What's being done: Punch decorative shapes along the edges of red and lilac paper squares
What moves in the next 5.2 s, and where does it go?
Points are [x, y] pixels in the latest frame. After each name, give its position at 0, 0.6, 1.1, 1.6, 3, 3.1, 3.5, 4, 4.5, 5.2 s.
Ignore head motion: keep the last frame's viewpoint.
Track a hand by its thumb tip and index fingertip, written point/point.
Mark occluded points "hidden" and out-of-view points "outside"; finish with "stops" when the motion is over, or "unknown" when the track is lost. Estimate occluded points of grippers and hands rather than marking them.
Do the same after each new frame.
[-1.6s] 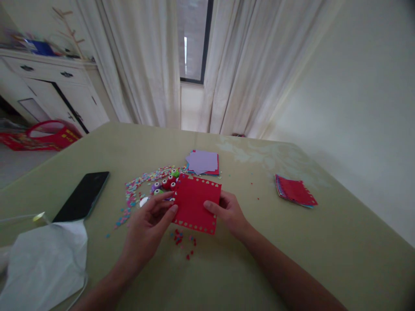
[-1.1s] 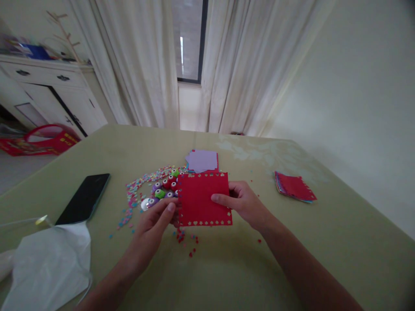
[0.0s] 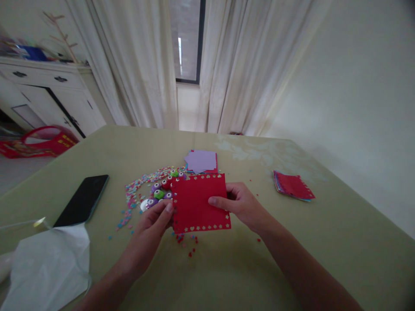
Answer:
red paper square with punched edges: [200, 203] [200, 204] [201, 204] [183, 194] [169, 183] [170, 183] [166, 187] [172, 188] [167, 188] [173, 191]
green mini craft punch: hidden hidden hidden hidden [194, 210] [194, 207] [204, 198] [207, 204] [196, 202] [195, 203]
left hand: [175, 203]/[181, 207] [174, 204]/[176, 206] [174, 204]/[177, 206] [179, 208]/[178, 215] [175, 201]/[173, 201] [175, 201]/[174, 203] [180, 202]/[178, 209] [183, 209]/[181, 216] [181, 206]/[179, 211] [182, 209]/[179, 215]
right hand: [209, 199]/[205, 196] [209, 201]/[205, 197] [210, 200]/[205, 196] [198, 202]/[198, 202] [192, 220]/[194, 205] [192, 215]/[196, 202] [199, 207]/[200, 192] [194, 209]/[200, 205] [197, 200]/[191, 195] [198, 201]/[193, 196]

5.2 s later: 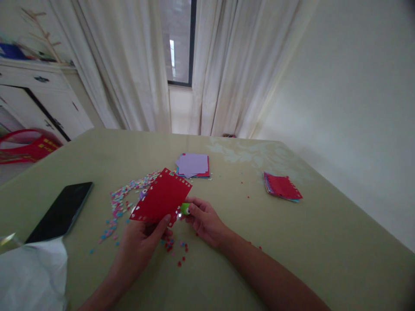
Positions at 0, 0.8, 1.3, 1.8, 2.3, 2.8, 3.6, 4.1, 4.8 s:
red paper square with punched edges: [162, 197] [164, 200] [166, 206] [165, 215] [169, 196] [166, 200] stops
left hand: [172, 216]/[169, 223] [174, 218]/[172, 222] [175, 221]/[172, 230] [176, 223]/[174, 220] [177, 218]/[176, 222] [177, 219]/[176, 225] [173, 217]/[170, 230] [175, 219]/[175, 229] [175, 218]/[174, 229]
right hand: [188, 207]/[183, 202] [189, 204]/[184, 201] [187, 214]/[182, 202] [185, 211]/[180, 206] [183, 214]/[179, 210] [184, 215]/[181, 209] [184, 216]/[184, 217] [184, 216]/[183, 218] [179, 222]/[178, 219]

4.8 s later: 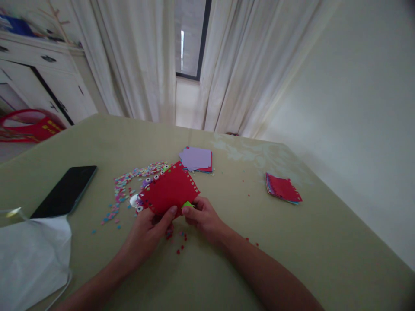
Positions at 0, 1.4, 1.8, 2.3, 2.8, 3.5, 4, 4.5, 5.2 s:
red paper square with punched edges: [170, 190] [145, 175] [154, 182] [160, 188] [159, 188] [154, 182] [155, 182] [152, 183] [148, 187]
green mini craft punch: [187, 206] [214, 188] stops
left hand: [176, 208]/[175, 218] [156, 190]/[154, 201] [165, 197]/[164, 209] [163, 199]/[162, 210] [163, 199]/[164, 207] [163, 198]/[163, 204] [163, 197]/[162, 205] [164, 196]/[163, 204] [167, 194]/[169, 190]
right hand: [181, 212]/[179, 209] [172, 199]/[175, 191] [176, 198]/[186, 188] [176, 196]/[180, 189] [177, 194]/[179, 188] [177, 194]/[176, 188] [175, 195]/[176, 189] [173, 198]/[176, 189] [174, 199]/[178, 189]

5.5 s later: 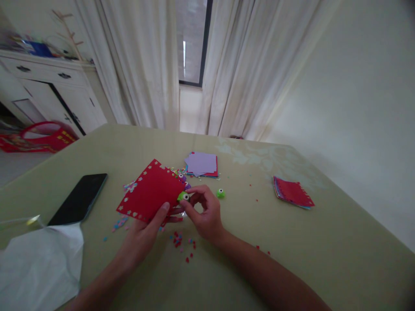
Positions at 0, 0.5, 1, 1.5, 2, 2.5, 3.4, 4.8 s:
red paper square with punched edges: [152, 193] [153, 192] [155, 192] [156, 191] [157, 193] [157, 193] [142, 185] [165, 196]
green mini craft punch: [183, 197] [181, 197] [179, 200] [178, 203] [184, 198] [208, 191] [228, 185] [227, 185]
right hand: [183, 201]/[187, 192] [182, 198]/[188, 192] [173, 199]/[174, 205] [176, 196]/[176, 203] [177, 197]/[180, 203] [177, 196]/[180, 205] [224, 178]/[227, 183] [182, 209]/[193, 197]

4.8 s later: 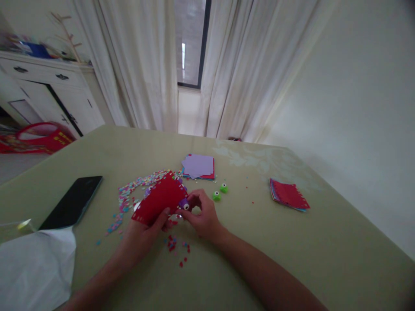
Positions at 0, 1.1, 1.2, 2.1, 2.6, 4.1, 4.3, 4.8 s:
red paper square with punched edges: [160, 200] [164, 201] [162, 199] [137, 191] [145, 192] [148, 197] stops
purple mini craft punch: [185, 205] [184, 204] [182, 206] [211, 191] stops
purple mini craft punch: [180, 190] [180, 190] [180, 190] [180, 190] [182, 196] [177, 201] stops
left hand: [171, 209]/[169, 218] [174, 213]/[175, 212] [172, 211]/[172, 213] [152, 196]/[153, 207] [156, 200]/[156, 212] [166, 207]/[167, 200] stops
right hand: [176, 213]/[189, 201] [175, 210]/[177, 211] [174, 212]/[176, 210] [212, 183]/[216, 161] [179, 202]/[177, 192] [177, 209]/[178, 199] [178, 207]/[181, 197] [175, 211]/[180, 201]

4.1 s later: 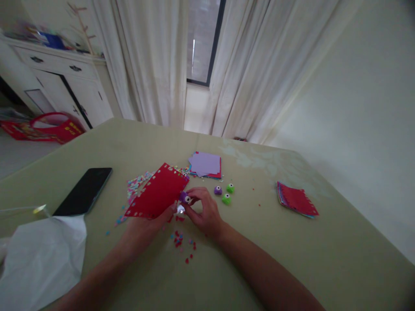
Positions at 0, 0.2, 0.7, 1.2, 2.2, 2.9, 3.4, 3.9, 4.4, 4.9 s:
red paper square with punched edges: [158, 193] [155, 190] [156, 190] [159, 191] [158, 191] [158, 190] [156, 192] [162, 191] [151, 181] [153, 181]
purple mini craft punch: [185, 198] [188, 197] [186, 200] [186, 202] [181, 203] [181, 202] [180, 202] [182, 203] [181, 211] [181, 210]
left hand: [175, 204]/[176, 197] [176, 203]/[177, 198] [176, 204]/[176, 196] [178, 206]/[177, 203] [176, 205]/[177, 195] [175, 204]/[176, 196] [174, 205]/[174, 198] [173, 202]/[173, 197] [164, 191]/[165, 201] [163, 193]/[162, 208]
right hand: [184, 206]/[187, 196] [186, 205]/[189, 194] [183, 208]/[189, 199] [182, 210]/[187, 202] [182, 210]/[182, 202] [184, 209]/[183, 206] [182, 208]/[186, 199] [183, 206]/[183, 197] [174, 216]/[174, 211] [173, 221]/[173, 207]

